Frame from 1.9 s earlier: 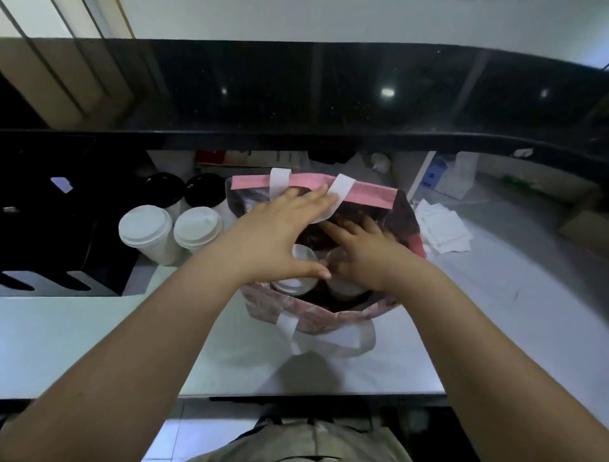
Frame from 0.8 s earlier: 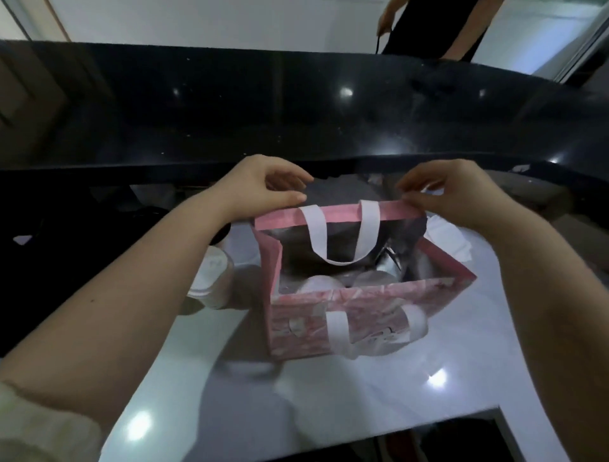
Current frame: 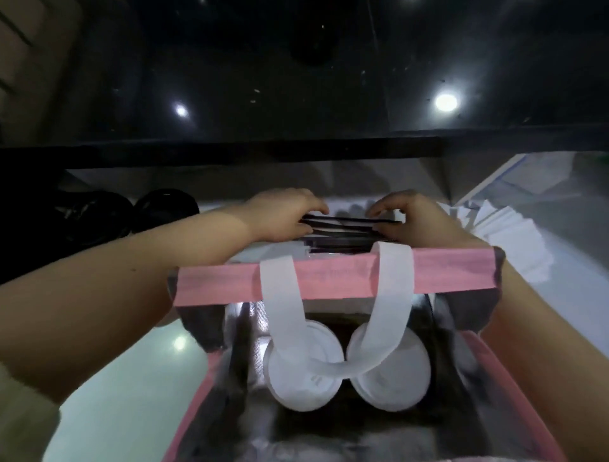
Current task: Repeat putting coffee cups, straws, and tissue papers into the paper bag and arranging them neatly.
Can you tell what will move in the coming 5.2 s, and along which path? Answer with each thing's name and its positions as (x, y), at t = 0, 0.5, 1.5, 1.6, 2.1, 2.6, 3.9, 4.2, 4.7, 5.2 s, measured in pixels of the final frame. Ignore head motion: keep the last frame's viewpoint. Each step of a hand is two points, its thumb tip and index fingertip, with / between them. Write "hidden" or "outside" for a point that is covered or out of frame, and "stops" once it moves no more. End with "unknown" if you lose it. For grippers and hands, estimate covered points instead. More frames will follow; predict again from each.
pink cat-print bag with white handles: (347, 367) (347, 367) (347, 367) (347, 367) (346, 351) (337, 357) (276, 308) stops
small bunch of wrapped black straws: (347, 222) (339, 226) (429, 164) (453, 124) (326, 373) hidden hidden hidden hidden hidden
left hand: (311, 228)/(327, 209) (326, 228)/(329, 213) (271, 198)/(294, 155) (273, 228)/(293, 178) (283, 414)/(295, 277) (259, 387)/(272, 284) outside (526, 342)/(537, 312) (472, 315)/(469, 281) (482, 309)/(475, 273)
right hand: (376, 228)/(369, 219) (350, 228)/(350, 218) (450, 188)/(460, 209) (477, 179)/(466, 193) (311, 414)/(299, 389) (352, 366)/(338, 305) outside (585, 356)/(575, 336) (491, 272)/(503, 255) (532, 275)/(526, 261)

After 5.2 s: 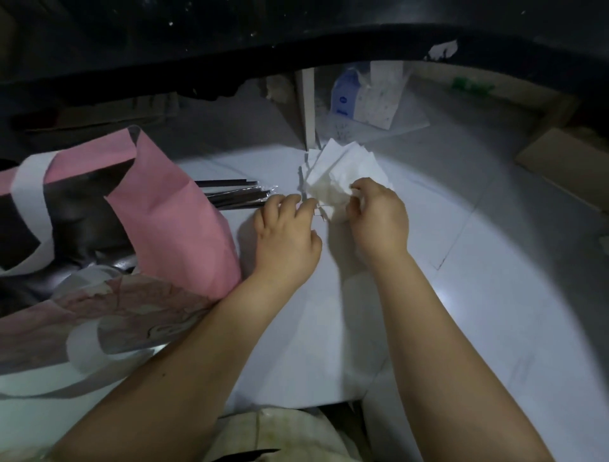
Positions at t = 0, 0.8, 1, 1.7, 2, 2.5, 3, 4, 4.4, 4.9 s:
pink cat-print bag with white handles: (109, 257) (109, 257) (109, 257) (88, 284) (43, 295) outside outside outside outside outside
white tissue papers: (346, 181) (377, 135) (214, 130) outside (15, 240) hidden hidden hidden hidden hidden
left hand: (309, 237)/(307, 207) (314, 192)/(322, 136) (140, 153)/(147, 81) outside outside outside outside outside outside outside
right hand: (356, 201)/(355, 189) (407, 152)/(400, 128) (273, 117)/(238, 93) outside (30, 210)/(15, 191) (86, 185)/(63, 163) (139, 263)/(129, 253) (130, 261)/(115, 258) (129, 253)/(126, 249) (109, 269)/(25, 239)

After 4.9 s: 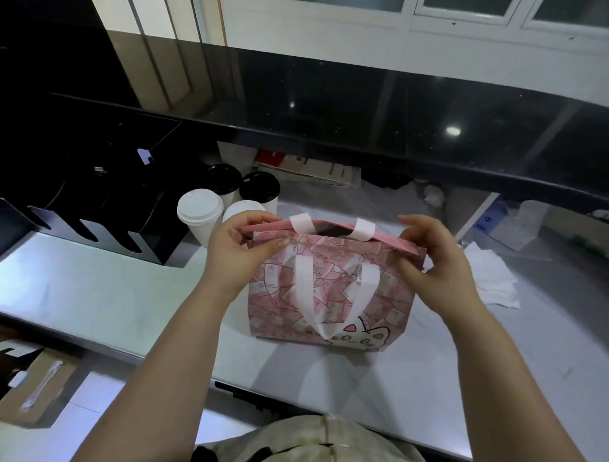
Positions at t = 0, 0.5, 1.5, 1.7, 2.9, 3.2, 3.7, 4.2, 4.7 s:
left hand: (289, 243)/(280, 217) (288, 245)/(280, 215) (295, 235)/(289, 212) (292, 232)/(289, 214) (281, 238)/(287, 237) (269, 243)/(281, 238) (276, 234)/(279, 230) (323, 246)/(336, 234) (284, 244)/(306, 235)
right hand: (395, 257)/(398, 222) (358, 237)/(359, 234) (418, 297)/(400, 259) (401, 265)/(393, 262) (405, 253)/(406, 234) (409, 258)/(398, 248) (403, 249)/(396, 246) (367, 244)/(357, 231) (390, 248)/(382, 243)

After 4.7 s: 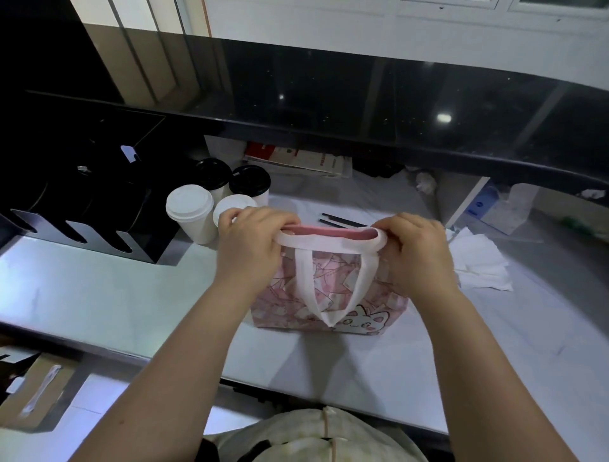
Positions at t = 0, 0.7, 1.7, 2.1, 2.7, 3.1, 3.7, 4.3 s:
pink cat-print bag with white handles: (330, 281) (338, 266) (351, 246) (368, 215) outside hidden hidden hidden
left hand: (275, 236)/(297, 225) (266, 223)/(275, 213) (282, 284)/(280, 269) (300, 254)/(304, 243) (513, 267)/(542, 257) unknown
right hand: (382, 235)/(374, 231) (412, 227)/(401, 220) (391, 300)/(413, 270) (420, 284)/(452, 258) outside unknown

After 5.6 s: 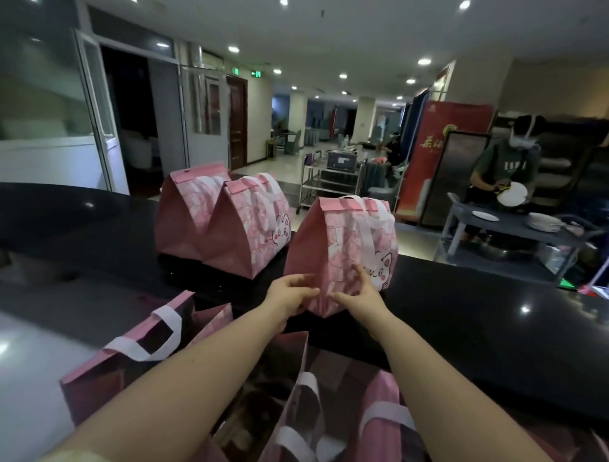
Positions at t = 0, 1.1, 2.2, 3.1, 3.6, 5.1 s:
pink cat-print bag with white handles: (343, 255) (295, 243) stops
pink cat-print bag with white handles: (143, 362) (143, 362) (143, 362) (143, 362) (143, 362) (50, 413)
left hand: (319, 293)/(317, 279) (253, 272)/(252, 266) (156, 334)/(158, 305) outside outside outside
right hand: (330, 294)/(354, 263) (298, 282)/(301, 277) (170, 331)/(174, 297) outside (45, 366)/(58, 340) (97, 345)/(87, 348)

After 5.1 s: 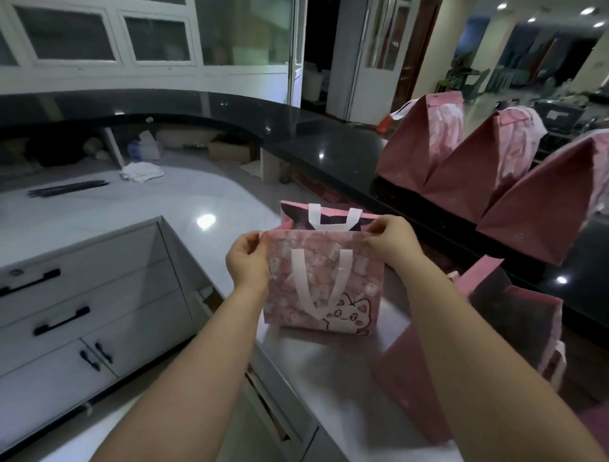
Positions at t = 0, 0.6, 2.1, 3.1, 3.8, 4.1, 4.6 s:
pink cat-print bag with white handles: (324, 271) (142, 270) (96, 434) (96, 434) (63, 433) outside outside
left hand: (268, 233)/(268, 236) (12, 249)/(6, 253) outside (41, 457)/(42, 450) (18, 460)/(22, 461) outside outside
right hand: (366, 236)/(363, 235) (167, 227)/(165, 231) (7, 300)/(2, 292) (90, 423)/(88, 423) (90, 417)/(87, 423) (16, 413)/(21, 404) outside

